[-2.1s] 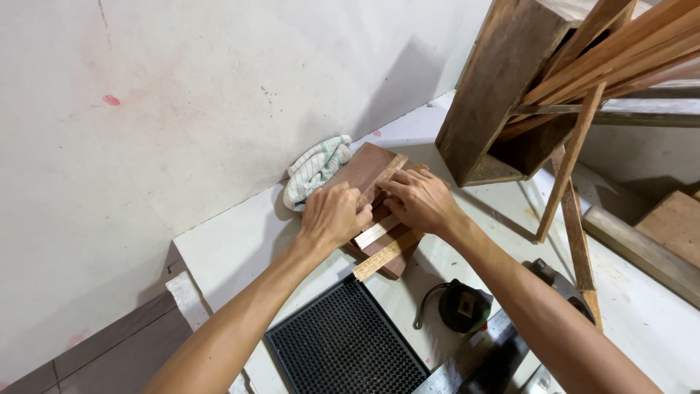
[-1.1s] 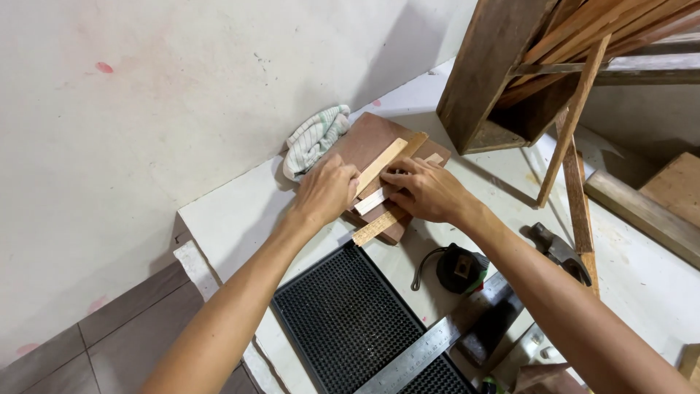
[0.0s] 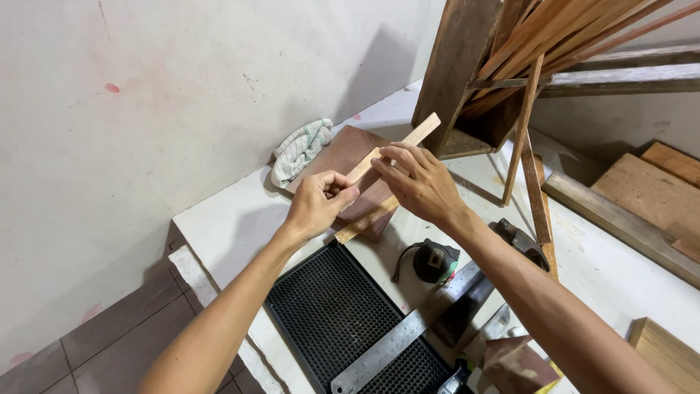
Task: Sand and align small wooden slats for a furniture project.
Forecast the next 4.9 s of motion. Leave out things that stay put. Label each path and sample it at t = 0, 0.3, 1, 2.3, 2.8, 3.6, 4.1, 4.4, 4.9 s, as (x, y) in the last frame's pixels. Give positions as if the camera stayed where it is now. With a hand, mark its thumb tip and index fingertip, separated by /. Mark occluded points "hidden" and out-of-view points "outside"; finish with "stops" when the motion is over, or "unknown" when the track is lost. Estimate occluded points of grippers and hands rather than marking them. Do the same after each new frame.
short pale pinkish wooden slat: (392, 152) (398, 170) (593, 233) outside outside outside outside outside outside
left hand: (356, 192)/(353, 191) (365, 193)/(357, 191) (534, 260)/(548, 229) outside outside outside outside outside outside
right hand: (387, 179)/(375, 160) (391, 178)/(393, 172) (577, 253)/(586, 247) outside outside outside outside outside outside

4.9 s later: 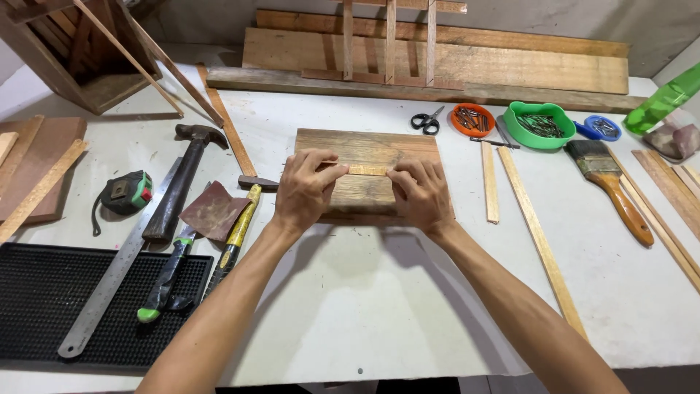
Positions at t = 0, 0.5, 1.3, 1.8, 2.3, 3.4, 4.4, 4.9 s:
short pale pinkish wooden slat: (366, 170) (360, 176) (484, 185) (481, 158) (485, 165) (490, 171) (495, 155) (495, 155)
left hand: (337, 175)/(344, 170) (335, 174)/(337, 171) (461, 222)/(462, 212) (482, 178)/(470, 158) (488, 185)/(474, 165) (485, 197)/(484, 183) (491, 196)/(488, 190) (495, 197)/(489, 197)
right hand: (392, 179)/(391, 175) (391, 175)/(389, 168) (494, 185)/(495, 166) (498, 171)/(489, 152) (492, 181)/(489, 166) (502, 189)/(492, 179) (509, 194)/(502, 179) (543, 212)/(538, 198)

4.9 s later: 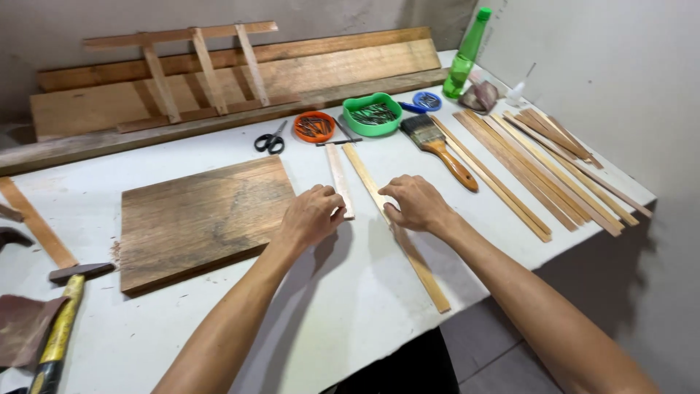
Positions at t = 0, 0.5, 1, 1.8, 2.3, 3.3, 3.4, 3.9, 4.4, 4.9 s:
long golden-brown wooden slat: (549, 172) (549, 172) (549, 172) (543, 161) (539, 163) (562, 157) (563, 157) (557, 148) (530, 147) (508, 151)
left hand: (343, 208)/(340, 209) (434, 198)/(428, 197) (495, 198)/(490, 189) (530, 148)/(531, 147) (533, 148)/(533, 143) (554, 156)/(548, 151) (553, 158)/(548, 154) (530, 157)/(536, 140) (513, 142)/(515, 134) (486, 135)/(492, 137)
right hand: (389, 207)/(383, 195) (509, 211)/(507, 202) (551, 205)/(545, 196) (564, 164)/(560, 155) (553, 160)/(554, 158) (570, 163)/(579, 161) (570, 163)/(581, 160) (585, 156)/(589, 146) (548, 177)/(552, 169) (522, 174)/(523, 172)

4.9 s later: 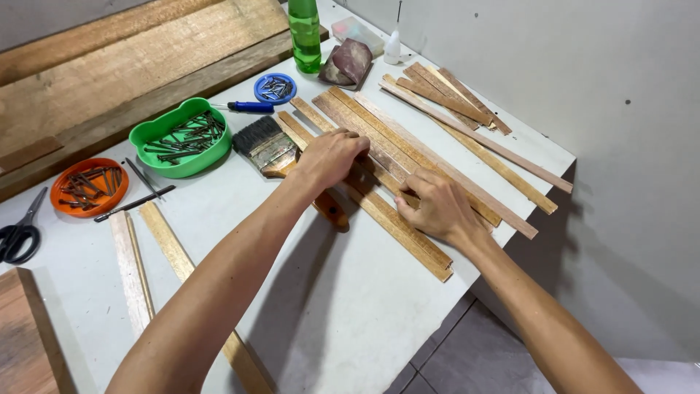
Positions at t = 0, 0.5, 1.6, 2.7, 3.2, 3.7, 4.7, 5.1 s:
long reddish-tan wooden slat: (405, 159) (405, 159) (404, 147) (409, 149) (313, 196) (139, 261) outside outside
left hand: (350, 153)/(358, 152) (358, 166)/(365, 152) (383, 149)/(376, 139) (406, 148)/(400, 142) (313, 209)/(303, 198) (136, 283)/(116, 274) outside outside
right hand: (402, 200)/(405, 193) (423, 178)/(424, 177) (436, 167)/(431, 173) (443, 160)/(449, 156) (354, 202)/(363, 192) (190, 264)/(199, 247) outside outside

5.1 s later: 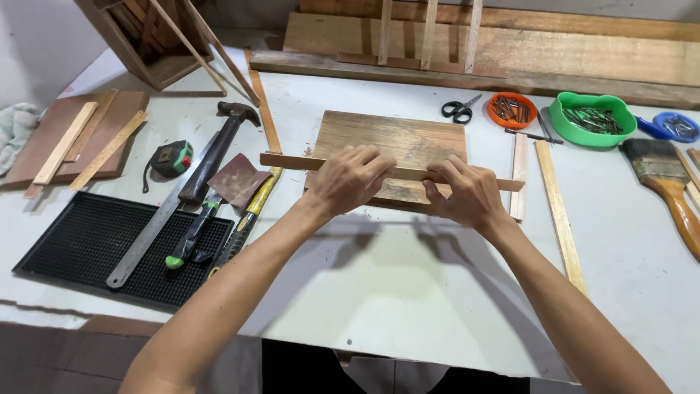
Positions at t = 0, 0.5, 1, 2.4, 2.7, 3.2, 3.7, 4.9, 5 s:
long reddish-tan wooden slat: (394, 173) (390, 159) (392, 156) (385, 162) stops
maroon sandpaper sheet: (238, 181) (238, 181) (238, 181) (238, 181) (238, 181) (251, 174) (254, 164) (403, 189) (397, 183)
left hand: (387, 173)/(391, 163) (384, 159)/(385, 154) (386, 160)/(384, 157) (366, 208)/(359, 179) (306, 204)/(296, 180) (244, 193)/(211, 144) (237, 183)/(226, 155) (400, 178)/(402, 174) (388, 177)/(391, 176)
right hand: (427, 181)/(433, 173) (419, 168)/(428, 159) (423, 165)/(429, 164) (387, 189)/(392, 176) (320, 186)/(315, 171) (265, 184)/(229, 136) (244, 165)/(232, 151) (418, 185)/(416, 178) (409, 187)/(409, 179)

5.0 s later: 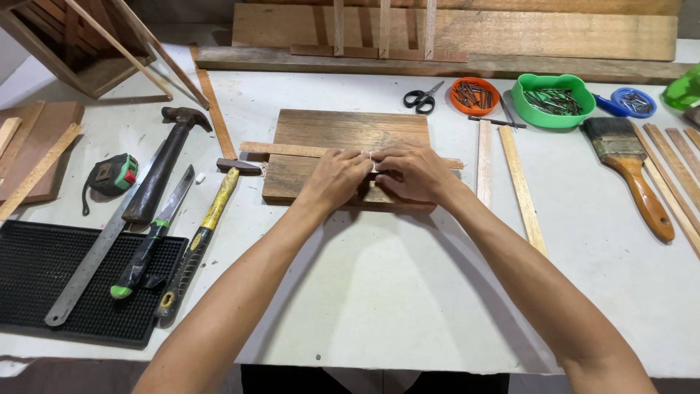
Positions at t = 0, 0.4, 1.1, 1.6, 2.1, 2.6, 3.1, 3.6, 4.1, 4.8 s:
long reddish-tan wooden slat: (350, 155) (340, 154) (342, 150) (338, 155) (338, 152) (349, 151) (357, 167) (354, 151) (354, 140) (354, 138)
maroon sandpaper sheet: (371, 172) (345, 163) (323, 150) (366, 164) (358, 173) (329, 170) (322, 185) (322, 185) (322, 185) (330, 148)
left hand: (360, 169)/(363, 167) (330, 165)/(347, 151) (320, 157)/(331, 152) (364, 174)/(373, 165) (342, 174)/(357, 167) (330, 188)/(318, 153) (347, 147)/(337, 151) (358, 135)/(356, 118) (354, 118)/(355, 110) (326, 120)/(318, 110)
right hand: (382, 178)/(381, 169) (372, 164)/(369, 158) (383, 159)/(374, 149) (381, 164)/(372, 153) (371, 180)/(369, 164) (350, 169)/(343, 152) (368, 180)/(355, 156) (354, 171)/(358, 133) (356, 155)/(358, 120) (329, 169)/(328, 116)

